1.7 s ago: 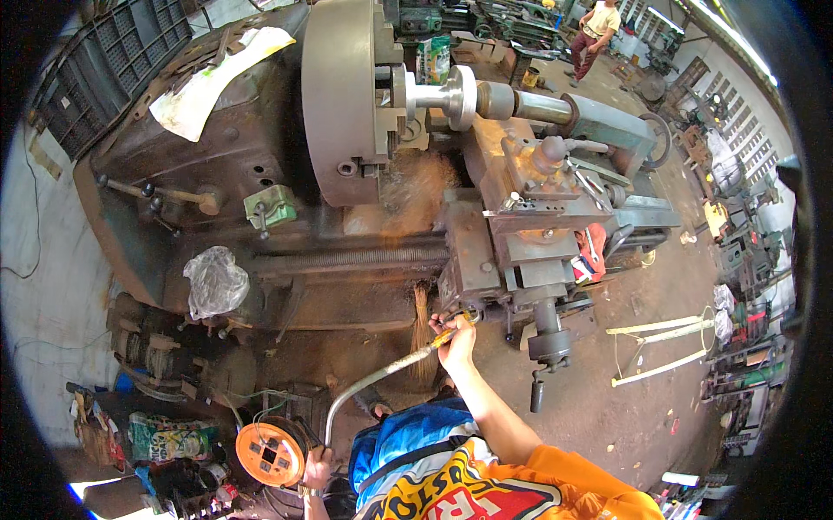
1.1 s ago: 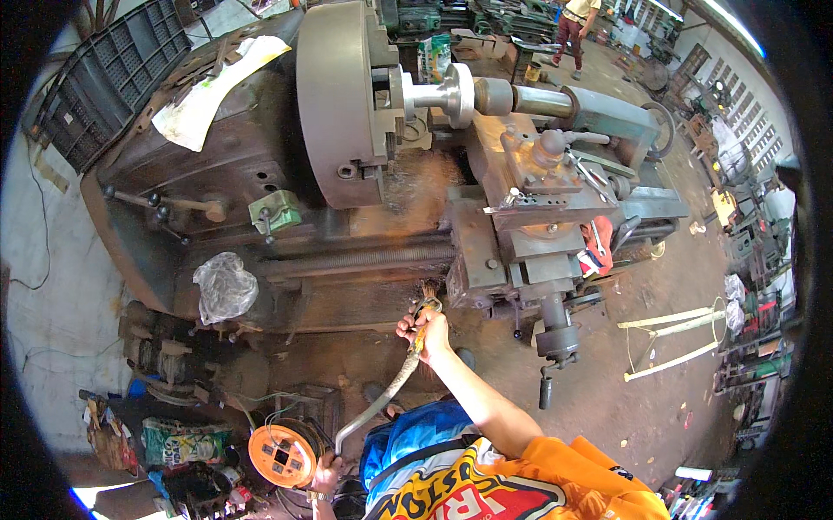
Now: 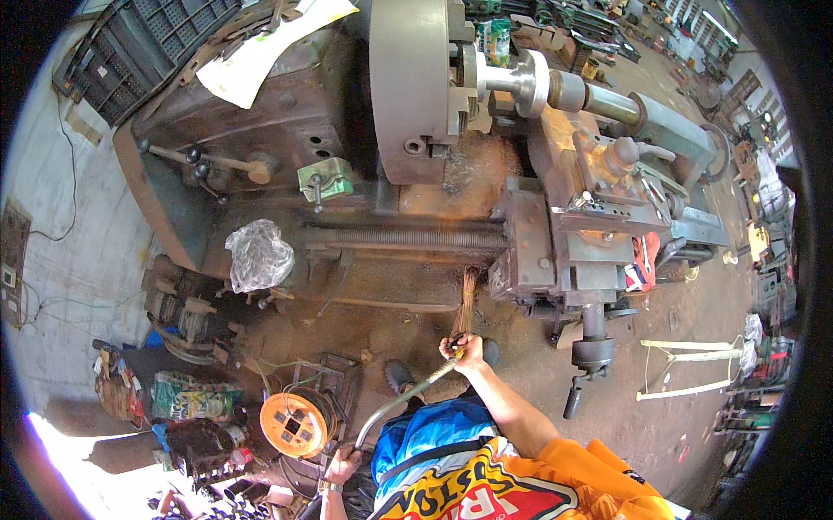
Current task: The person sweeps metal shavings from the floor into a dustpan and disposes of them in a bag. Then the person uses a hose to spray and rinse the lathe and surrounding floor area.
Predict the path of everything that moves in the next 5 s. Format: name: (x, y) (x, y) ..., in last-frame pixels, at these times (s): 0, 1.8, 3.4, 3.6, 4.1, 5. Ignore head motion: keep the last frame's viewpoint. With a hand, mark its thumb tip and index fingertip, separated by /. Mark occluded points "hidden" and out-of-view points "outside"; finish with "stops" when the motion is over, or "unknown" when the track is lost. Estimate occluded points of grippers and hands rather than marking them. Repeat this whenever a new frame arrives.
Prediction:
grey hose with yellow spray gun: (437, 373) (449, 302) (488, 294) (495, 296) (506, 304) (519, 296)
left hand: (360, 452)/(357, 459) (385, 437)/(384, 446) (384, 404)/(380, 412) (382, 402)/(379, 409) (388, 403)/(384, 408) (398, 405)/(395, 412)
right hand: (461, 338)/(457, 338) (477, 256)/(477, 250) (543, 248)/(544, 239) (552, 253)/(553, 244) (559, 265)/(561, 256) (580, 248)/(582, 235)

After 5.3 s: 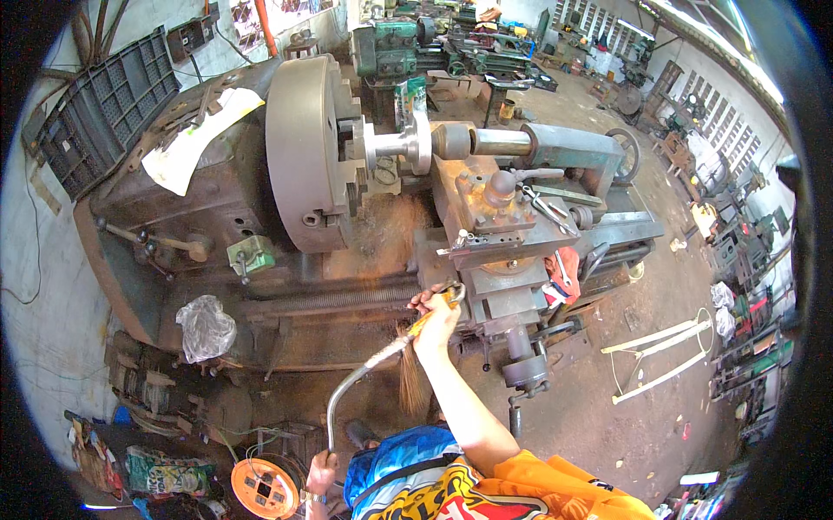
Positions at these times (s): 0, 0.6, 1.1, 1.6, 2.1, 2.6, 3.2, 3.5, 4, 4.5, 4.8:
grey hose with yellow spray gun: (396, 346) (365, 322) (373, 316) (376, 317) (363, 323) (321, 321) (324, 312) (329, 305) (351, 263) (350, 243) (359, 248)
left hand: (335, 454)/(335, 460) (339, 455)/(337, 462) (337, 450)/(335, 458) (333, 451)/(331, 458) (338, 454)/(335, 458) (335, 451)/(335, 458) (330, 447)/(330, 452) (331, 445)/(333, 453) (337, 442)/(341, 440) (332, 428)/(337, 433) (332, 434)/(334, 432)
right hand: (430, 296)/(436, 288) (375, 267)/(371, 252) (386, 261)/(383, 252) (392, 269)/(387, 260) (372, 273)/(369, 263) (310, 266)/(310, 264) (316, 256)/(316, 250) (327, 250)/(325, 240) (352, 197)/(348, 200) (359, 178)/(356, 183) (371, 192)/(367, 191)

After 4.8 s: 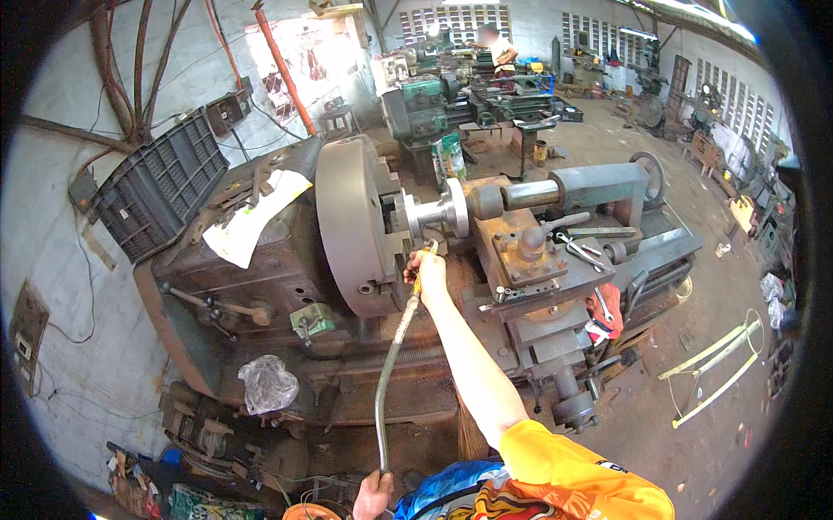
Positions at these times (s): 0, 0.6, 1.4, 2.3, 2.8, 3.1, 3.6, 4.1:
grey hose with yellow spray gun: (410, 311) (415, 326) (456, 368) (413, 403) (373, 399) (383, 382) (437, 302) (457, 276)
left hand: (388, 476)/(390, 475) (381, 480)/(387, 476) (379, 497)/(381, 485) (397, 438)/(387, 416) (384, 395)/(378, 370) (401, 376)/(404, 357) (455, 285)/(456, 308) (472, 261)/(474, 288)
right hand: (416, 259)/(413, 259) (438, 277)/(439, 281) (490, 321)/(492, 319) (416, 348)/(432, 341) (381, 388)/(374, 378) (444, 336)/(448, 325) (530, 242)/(530, 235) (530, 248)/(529, 240)

